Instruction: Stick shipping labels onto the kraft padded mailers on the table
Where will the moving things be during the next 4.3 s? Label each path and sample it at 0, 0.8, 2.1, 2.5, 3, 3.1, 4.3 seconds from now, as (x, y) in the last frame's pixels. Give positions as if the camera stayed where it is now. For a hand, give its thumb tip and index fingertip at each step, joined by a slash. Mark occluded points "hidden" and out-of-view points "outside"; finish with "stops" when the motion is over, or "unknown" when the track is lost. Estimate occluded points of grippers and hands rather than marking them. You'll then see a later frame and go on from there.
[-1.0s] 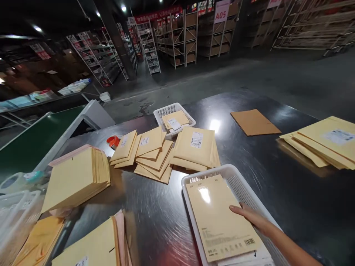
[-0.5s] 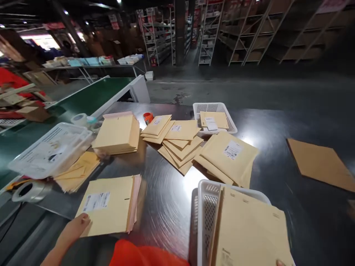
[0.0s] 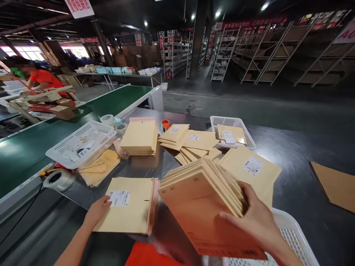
empty white plastic basket: (275, 240) (275, 240) outside outside outside stops
stack of flat kraft product packs: (208, 211) (184, 209) (185, 217) stops
white paper sheet with handwriting: hidden (215, 202) (212, 190) (212, 190) (213, 189) (213, 189) hidden
left hand: (108, 201)/(109, 201) (105, 205)/(102, 204) (115, 205)/(114, 201) (112, 200)/(113, 200) (114, 195)/(112, 183) (147, 194)/(150, 181) (173, 222)/(186, 215)
right hand: (225, 211)/(235, 186) (188, 216)/(187, 187) outside (271, 261)/(284, 262) unknown

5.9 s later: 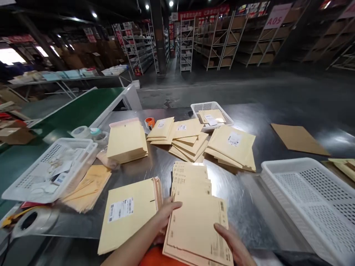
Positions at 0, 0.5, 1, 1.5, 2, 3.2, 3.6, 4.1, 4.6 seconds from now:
stack of flat kraft product packs: (193, 205) (194, 199) (194, 175) (186, 177) stops
flat kraft product pack: (198, 225) (195, 214) (193, 185) (205, 204) (182, 202) hidden (178, 193) hidden hidden
labeled kraft padded mailer: (130, 213) (130, 213) (130, 213) (130, 213) (128, 210) (132, 210) (132, 211) (144, 208) (131, 208)
right hand: (216, 226)/(210, 217) (208, 210)/(208, 205) (203, 183)/(210, 178) (216, 205)/(223, 210) (193, 205)/(199, 205) unknown

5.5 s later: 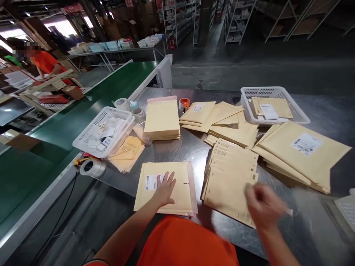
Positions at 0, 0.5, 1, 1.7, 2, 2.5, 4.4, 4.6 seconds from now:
labeled kraft padded mailer: (165, 188) (164, 188) (163, 189) (163, 187) (165, 189) (228, 151) (257, 131) (257, 131)
labeled kraft padded mailer: hidden hidden hidden hidden hidden (163, 189) (177, 193) (172, 189)
pink adhesive backing strips: (287, 211) (202, 222) hidden hidden hidden (245, 198) hidden hidden
left hand: (173, 205)/(176, 180) (173, 208)/(178, 179) (179, 206)/(176, 178) (175, 204)/(172, 176) (153, 184)/(144, 177) (152, 188)/(151, 181) (196, 198)/(196, 200) (188, 198)/(196, 195)
right hand: (243, 183)/(248, 193) (188, 190)/(187, 193) (186, 163)/(184, 163) (187, 195)/(190, 193) (185, 197)/(182, 193) (246, 165)/(240, 163) (195, 194)/(189, 194) unknown

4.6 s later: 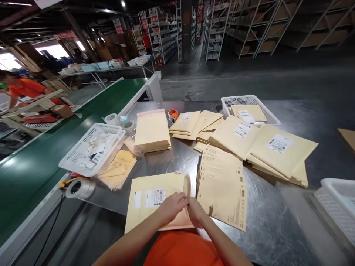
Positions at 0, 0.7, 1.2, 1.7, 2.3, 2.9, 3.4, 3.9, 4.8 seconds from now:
labeled kraft padded mailer: (165, 201) (162, 201) (162, 201) (161, 206) (162, 204) (164, 204) (245, 142) (254, 136) (254, 136)
labeled kraft padded mailer: (134, 205) (134, 205) (134, 205) (134, 205) (134, 205) (134, 205) (134, 205) (157, 202) (172, 202)
pink adhesive backing strips: hidden hidden hidden hidden hidden hidden (226, 205) (241, 244) (240, 242)
left hand: (180, 208)/(188, 203) (165, 221)/(170, 196) (164, 221)/(169, 196) (167, 224)/(171, 198) (167, 221)/(170, 196) (148, 195)/(148, 192) (162, 197)/(162, 198) (168, 214)/(178, 202) (191, 213)/(193, 214)

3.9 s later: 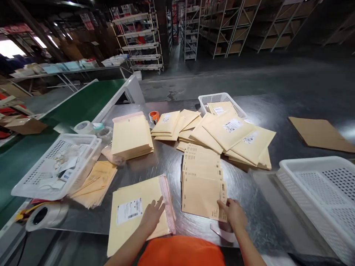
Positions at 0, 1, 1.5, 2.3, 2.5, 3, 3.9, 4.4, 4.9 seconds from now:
labeled kraft padded mailer: (139, 212) (152, 210) (142, 209) (144, 208) (142, 209) (143, 207) (145, 210) (181, 143) (180, 128)
labeled kraft padded mailer: hidden hidden hidden hidden hidden hidden (83, 248) (83, 248) (119, 234)
pink adhesive backing strips: (223, 233) (221, 233) (221, 232) hidden hidden hidden hidden (197, 215) (211, 212)
left hand: (154, 221)/(164, 205) (176, 215)/(178, 215) (146, 224)/(151, 200) (146, 224)/(151, 200) (147, 224)/(151, 200) (149, 224)/(152, 200) (143, 211)/(138, 198) (131, 224)/(129, 210) (150, 222)/(160, 208)
right hand: (219, 200)/(225, 206) (174, 206)/(171, 204) (180, 230)/(178, 227) (177, 204)/(179, 210) (170, 208)/(171, 214) (163, 179)/(163, 179) (163, 210)/(163, 211) (188, 162)/(186, 158) (218, 197)/(223, 201)

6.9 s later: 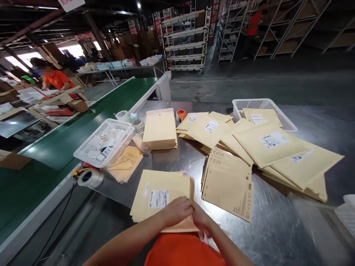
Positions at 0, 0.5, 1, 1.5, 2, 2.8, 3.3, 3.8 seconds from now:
labeled kraft padded mailer: (168, 202) (169, 199) (172, 199) (168, 197) (167, 196) (167, 201) (215, 147) (214, 123)
pink adhesive backing strips: hidden (244, 257) (317, 244) (244, 219) (207, 206) (218, 208) (229, 210) (237, 226)
left hand: (190, 209)/(196, 209) (163, 215)/(170, 196) (171, 213)/(173, 196) (174, 215)/(176, 194) (174, 219)/(177, 196) unknown

